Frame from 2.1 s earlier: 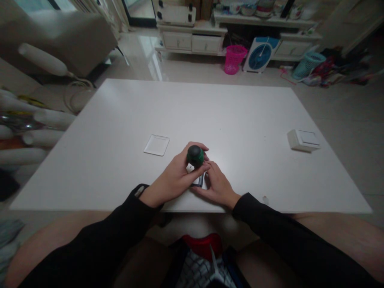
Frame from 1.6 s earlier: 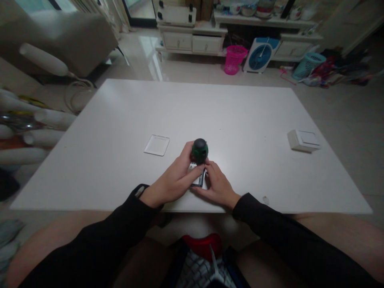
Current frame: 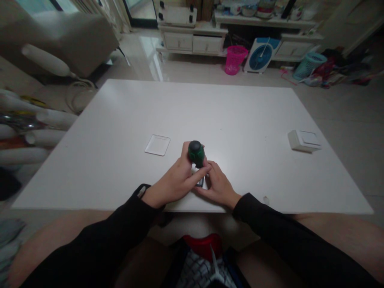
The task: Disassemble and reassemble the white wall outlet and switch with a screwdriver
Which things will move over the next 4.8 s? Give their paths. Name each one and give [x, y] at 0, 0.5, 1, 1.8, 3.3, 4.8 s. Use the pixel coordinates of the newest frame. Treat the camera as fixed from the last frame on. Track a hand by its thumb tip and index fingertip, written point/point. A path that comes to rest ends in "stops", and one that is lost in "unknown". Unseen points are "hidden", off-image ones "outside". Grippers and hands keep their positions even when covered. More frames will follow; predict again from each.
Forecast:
green-handled screwdriver: [196, 154] [201, 157] [204, 152] [206, 159] [206, 158] [172, 172]
left hand: [207, 165]/[205, 156] [210, 167]/[201, 146] [205, 165]/[209, 155] [207, 168]/[212, 154] [197, 168]/[211, 158] [174, 184]/[173, 180]

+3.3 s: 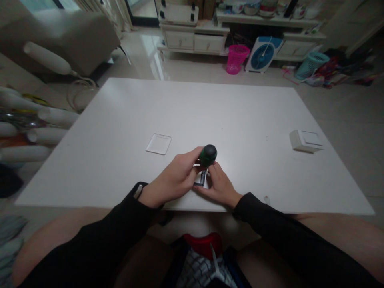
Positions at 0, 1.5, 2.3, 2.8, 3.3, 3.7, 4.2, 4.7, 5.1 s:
green-handled screwdriver: [208, 157] [173, 171] [167, 146] [162, 128] [170, 130] [187, 143] [188, 146] [185, 143] [185, 144]
small metal screw: hidden hidden [171, 177] [176, 163] [192, 165] [202, 173] stops
left hand: [199, 167]/[213, 157] [175, 183]/[174, 179] [176, 159]/[173, 151] [176, 147]/[170, 133] [190, 148]/[178, 132] [204, 161]/[192, 146] stops
right hand: [194, 187]/[198, 161] [195, 187]/[199, 161] [197, 187]/[200, 162] [198, 187]/[201, 162] [199, 185]/[202, 162] [203, 179]/[201, 168] [205, 175]/[200, 176] stops

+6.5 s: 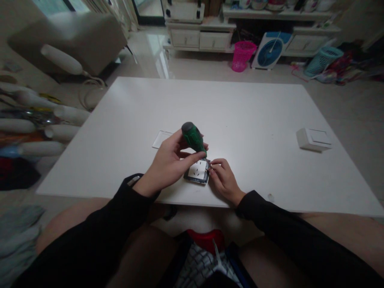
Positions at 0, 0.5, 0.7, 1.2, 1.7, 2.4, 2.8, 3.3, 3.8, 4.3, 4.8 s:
green-handled screwdriver: [194, 139] [190, 141] [189, 140] [165, 123] [173, 128] [173, 130] [178, 132] [180, 132] [182, 133] [183, 133] [185, 135]
small metal screw: [210, 167] [211, 168] [212, 169] [190, 159] [191, 167] [192, 163] [190, 163] hidden hidden hidden hidden
left hand: [208, 154]/[201, 139] [211, 155]/[201, 138] [210, 154]/[200, 138] [190, 140]/[180, 118] [193, 144]/[184, 127] [193, 144]/[185, 127] [194, 145]/[189, 128] [193, 144]/[191, 128] [194, 145]/[192, 129] [194, 146]/[193, 132] [195, 146]/[193, 134]
right hand: [211, 171]/[206, 171] [211, 172]/[208, 171] [210, 173]/[208, 169] [200, 187]/[206, 164] [201, 184]/[207, 157] [203, 182]/[211, 155] stops

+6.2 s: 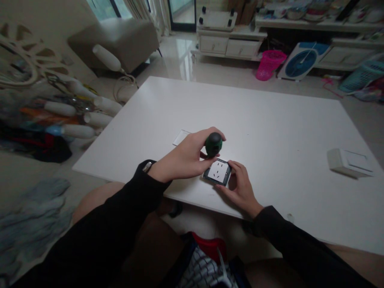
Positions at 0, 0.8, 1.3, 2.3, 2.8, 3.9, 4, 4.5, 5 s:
green-handled screwdriver: [213, 146] [214, 147] [216, 148] [217, 146] [221, 146] [218, 142] [218, 140] [216, 141] [214, 144]
left hand: [217, 158]/[225, 143] [222, 160]/[226, 139] [221, 160]/[230, 142] [221, 159]/[223, 147] [224, 158]/[214, 148] [224, 153]/[223, 144] [222, 152]/[221, 146] [215, 155]/[222, 139] [222, 157]/[224, 135]

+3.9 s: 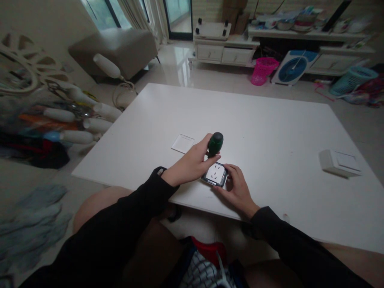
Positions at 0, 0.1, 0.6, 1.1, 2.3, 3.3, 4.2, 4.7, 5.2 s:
left hand: [220, 156]/[220, 148] [219, 155]/[217, 150] [212, 158]/[218, 143] [219, 160]/[219, 139] [213, 155]/[218, 136] [217, 156]/[217, 133] [219, 155]/[219, 137] [213, 157]/[219, 138] [218, 157]/[219, 140]

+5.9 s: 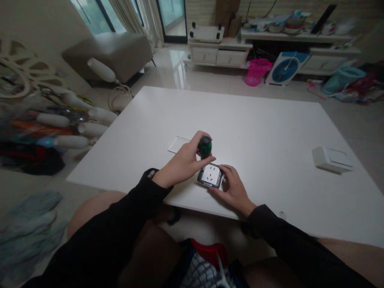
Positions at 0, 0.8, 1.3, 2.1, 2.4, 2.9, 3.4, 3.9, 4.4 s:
left hand: [214, 158]/[211, 144] [213, 156]/[208, 139] [206, 156]/[202, 139] [211, 154]/[208, 140] [210, 158]/[208, 136] [214, 156]/[213, 137] [208, 156]/[213, 136] [216, 160]/[211, 155] [213, 160]/[205, 157]

